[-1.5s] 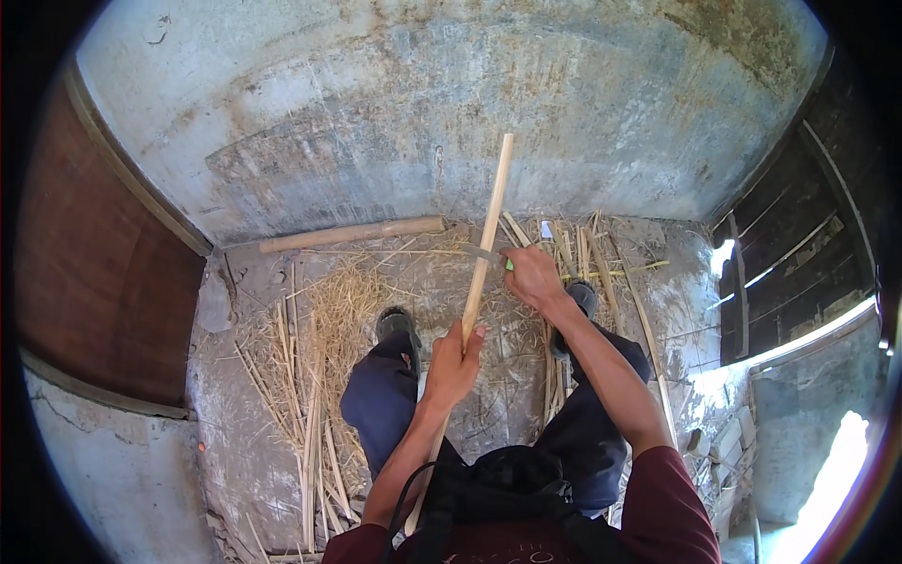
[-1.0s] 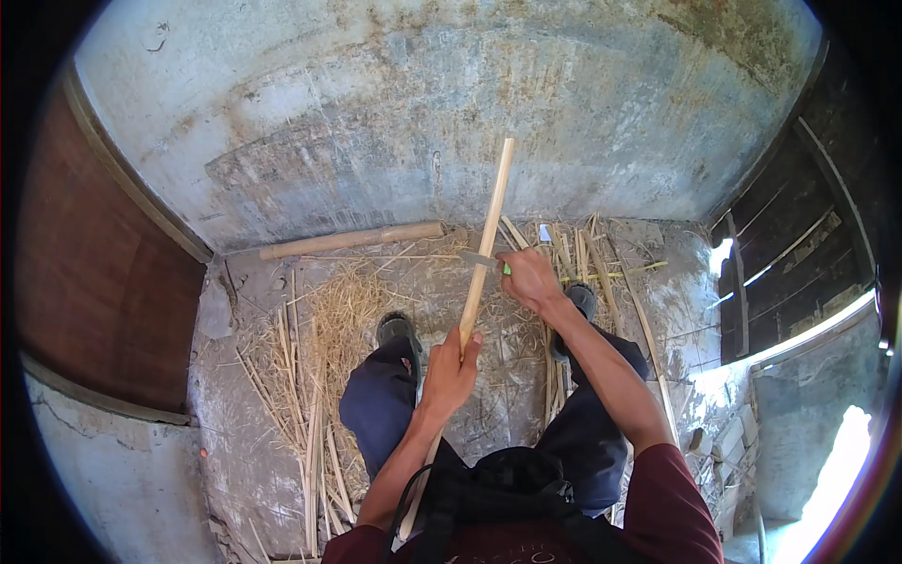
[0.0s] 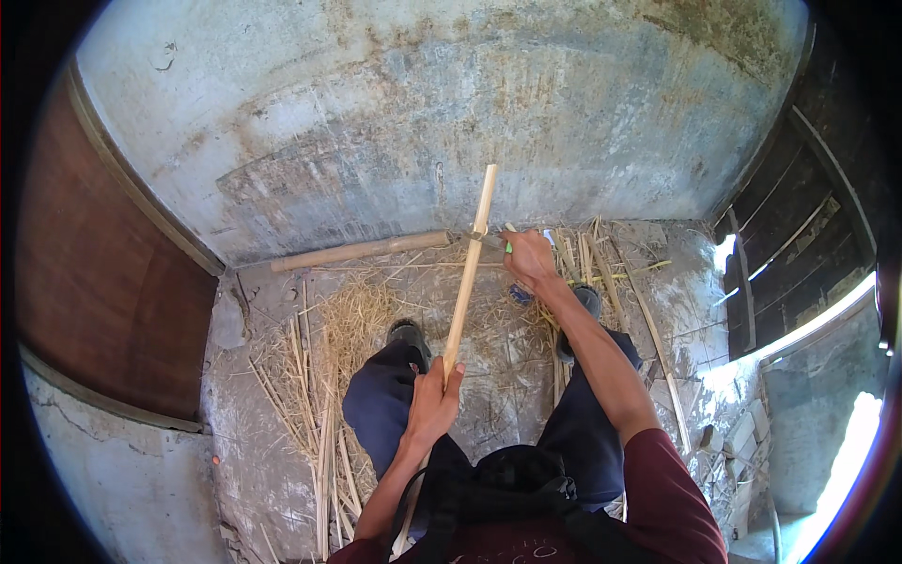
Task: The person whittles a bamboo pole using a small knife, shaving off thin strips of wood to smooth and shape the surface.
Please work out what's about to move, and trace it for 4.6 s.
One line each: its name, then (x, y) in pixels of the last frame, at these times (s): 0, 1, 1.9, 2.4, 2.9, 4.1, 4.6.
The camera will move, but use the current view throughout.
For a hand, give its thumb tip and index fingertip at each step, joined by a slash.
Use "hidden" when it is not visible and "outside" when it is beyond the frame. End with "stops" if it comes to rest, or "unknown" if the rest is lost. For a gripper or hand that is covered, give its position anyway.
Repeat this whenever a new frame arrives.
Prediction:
long bamboo strip: (454, 343) (438, 396) (447, 292) (465, 290) (453, 295) (464, 292) (468, 290)
small knife with green handle: (498, 243) (529, 218) (482, 248) (472, 272) (464, 279) (483, 282) (482, 284)
left hand: (459, 365)/(450, 378) (443, 422)/(438, 422) (460, 291)/(460, 292) (464, 292)/(480, 299) (458, 296)/(458, 295) (467, 299)/(464, 296) (469, 297)/(469, 297)
right hand: (509, 254)/(503, 245) (537, 233)/(540, 230) (497, 264)/(495, 246) (490, 283)/(488, 271) (482, 288)/(482, 282) stops

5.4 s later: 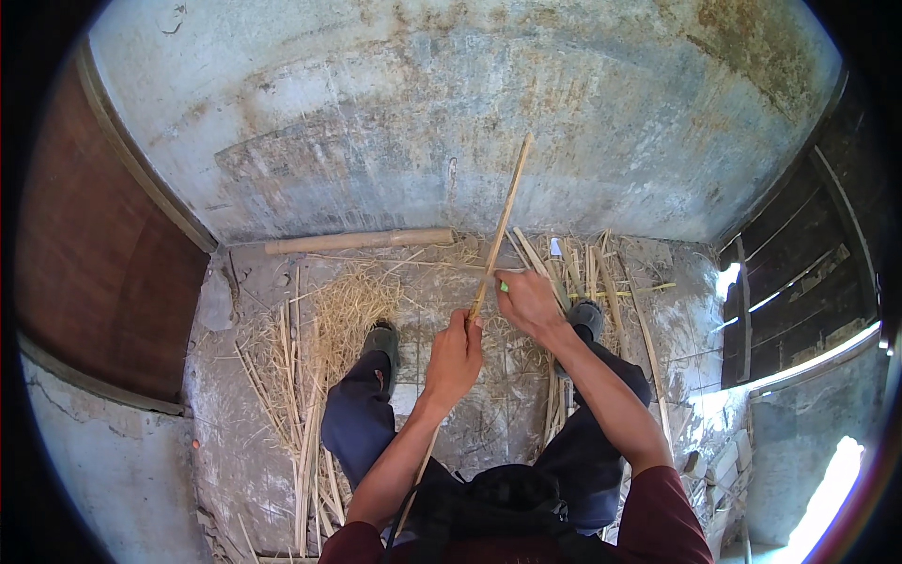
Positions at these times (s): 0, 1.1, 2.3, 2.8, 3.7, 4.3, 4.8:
long bamboo strip: (474, 313) (475, 314) (469, 332) (472, 352) (482, 375) (490, 385) (462, 352)
small knife with green handle: (496, 282) (493, 283) (518, 252) (539, 237) (576, 234) (600, 249) (591, 241)
left hand: (477, 322)/(472, 321) (476, 324)/(468, 323) (472, 341)/(464, 342) (471, 361)/(462, 361) (482, 386)/(472, 384) (486, 395)/(476, 392) (464, 358)/(461, 360)
right hand: (503, 289)/(497, 279) (504, 288)/(495, 275) (527, 262)/(526, 256) (554, 249)/(552, 244) (589, 247)/(591, 250) (605, 251)/(609, 255) (587, 241)/(603, 235)

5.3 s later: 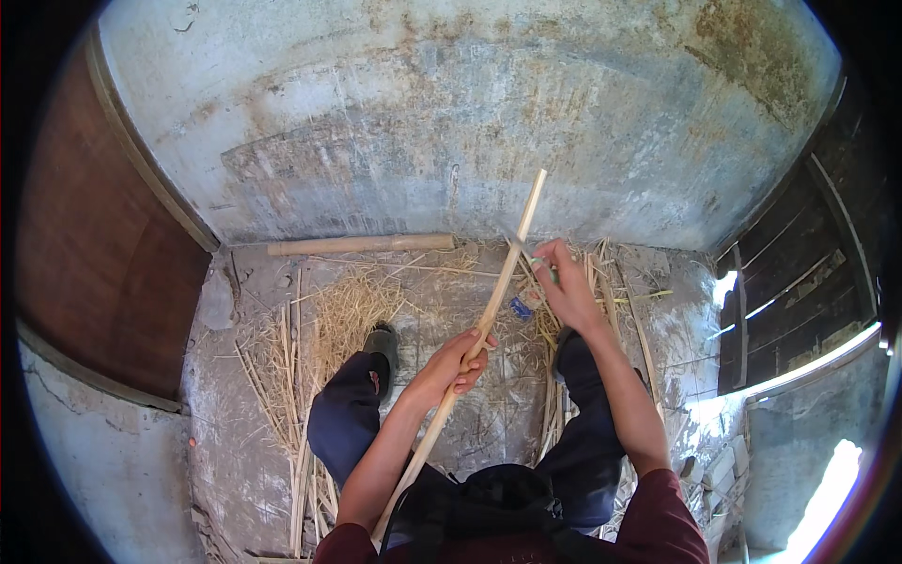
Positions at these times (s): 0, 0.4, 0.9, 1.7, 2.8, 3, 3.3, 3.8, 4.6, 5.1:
long bamboo strip: (478, 343) (485, 320) (484, 316) (484, 317) (485, 315) (485, 317) (484, 321) (479, 326) (470, 332) (467, 326)
small knife with green handle: (527, 255) (507, 293) (498, 303) (503, 287) (503, 279) (503, 283) (504, 286) (506, 282) (595, 224) (498, 296)
left hand: (477, 331)/(493, 347) (485, 328)/(498, 337) (480, 320)/(498, 324) (484, 328)/(493, 327) (486, 327)/(499, 329) (484, 331)/(498, 332) (483, 336)/(494, 336) (476, 340)/(489, 342) (468, 348)/(484, 349) (467, 337)/(475, 338)
right hand: (538, 265)/(543, 255) (520, 306)/(524, 294) (513, 317)/(515, 304) (513, 302)/(515, 295) (514, 294)/(517, 289) (514, 298)/(518, 292) (517, 299)/(519, 295) (523, 296)/(525, 293) (600, 235)/(604, 237) (511, 304)/(516, 298)

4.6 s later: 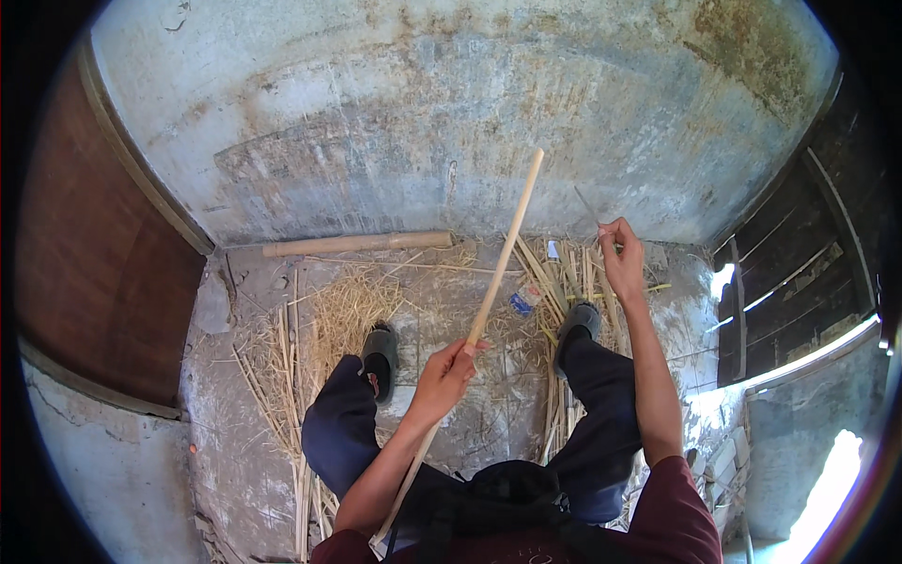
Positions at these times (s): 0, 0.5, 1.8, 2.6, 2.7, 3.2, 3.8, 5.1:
small knife with green handle: (598, 221) (503, 295) (487, 321) (491, 317) (495, 313) (532, 270) (531, 276) (523, 281)
left hand: (474, 349)/(489, 350) (472, 339)/(480, 338) (479, 336)/(479, 331) (480, 336)/(488, 343) (478, 337)/(486, 347) (478, 338)/(482, 350) (483, 353)/(481, 354) (494, 344)/(481, 343)
right hand: (603, 232)/(607, 234) (516, 303)/(521, 298) (501, 332)/(504, 328) (504, 330)/(509, 327) (507, 325)/(513, 323) (536, 281)/(542, 278) (536, 286)/(541, 283) (531, 290)/(527, 283)

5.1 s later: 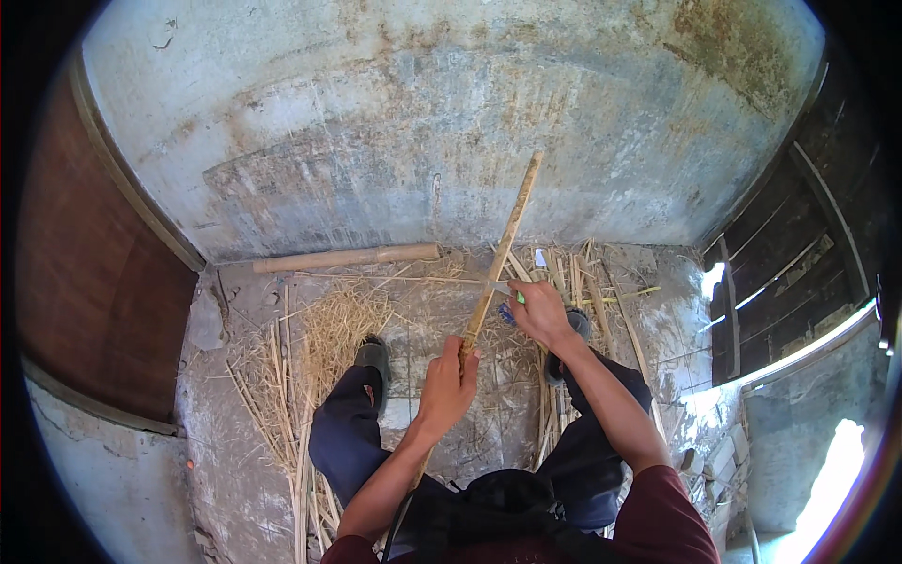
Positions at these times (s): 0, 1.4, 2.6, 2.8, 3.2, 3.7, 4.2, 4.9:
long bamboo strip: (471, 336) (481, 354) (466, 357) (454, 345) (466, 335) (474, 335) stops
small knife with green handle: (506, 290) (538, 240) (559, 285) (559, 247) (527, 264) (501, 293) (489, 300) (500, 276)
left hand: (477, 354)/(465, 353) (485, 371)/(470, 370) (470, 368)/(461, 374) (457, 352)/(461, 368) (464, 341)/(475, 360) (477, 347)/(480, 356) (472, 353)/(465, 360) (474, 354)/(466, 361)
right hand: (514, 299)/(510, 292) (544, 248)/(546, 250) (556, 294)/(560, 295) (558, 256)/(568, 247) (539, 275)/(542, 264) (513, 304)/(516, 296) (503, 305)/(504, 299) (512, 292)/(512, 285)

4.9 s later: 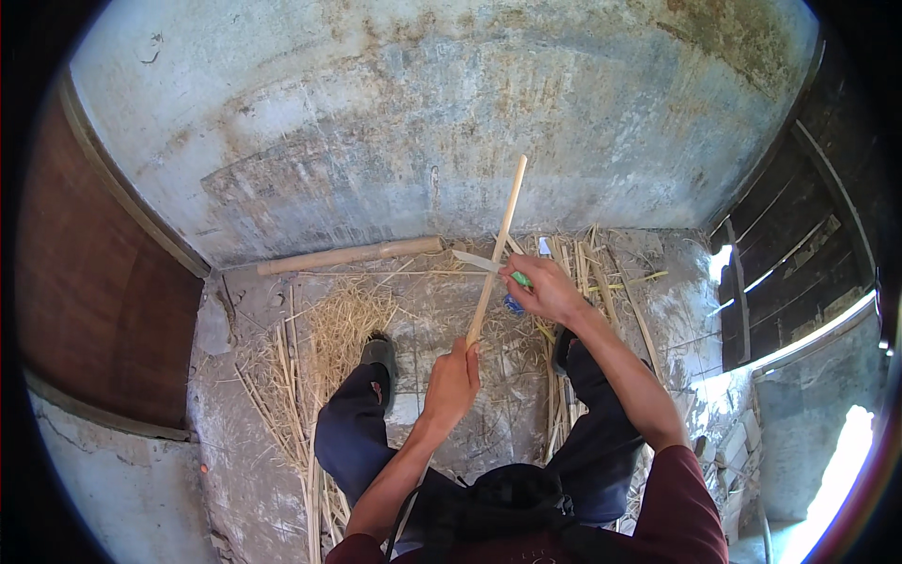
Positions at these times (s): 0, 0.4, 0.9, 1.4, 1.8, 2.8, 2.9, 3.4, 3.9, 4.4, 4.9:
long bamboo strip: (474, 333) (476, 336) (478, 344) (471, 339) (470, 339) (473, 341) (473, 347) (474, 354) (473, 371) (479, 378) (457, 349)
small knife with green handle: (498, 268) (508, 260) (529, 239) (529, 248) (496, 273) (512, 241) (509, 253) (532, 232) (544, 230) (575, 221) (571, 251)
left hand: (474, 349)/(467, 356) (476, 352)/(468, 357) (480, 361)/(470, 366) (472, 356)/(466, 360) (472, 355)/(463, 360) (473, 359)/(463, 365) (473, 362)/(463, 366) (474, 368)/(463, 372) (475, 384)/(463, 387) (479, 390)/(467, 393) (456, 360)/(465, 368)
right hand: (511, 284)/(510, 277) (518, 269)/(521, 265) (539, 243)/(540, 239) (542, 253)/(544, 247) (509, 286)/(509, 281) (522, 252)/(524, 248) (523, 258)/(524, 253) (534, 247)/(532, 242) (552, 238)/(553, 234) (568, 230)/(569, 228) (565, 260)/(568, 258)

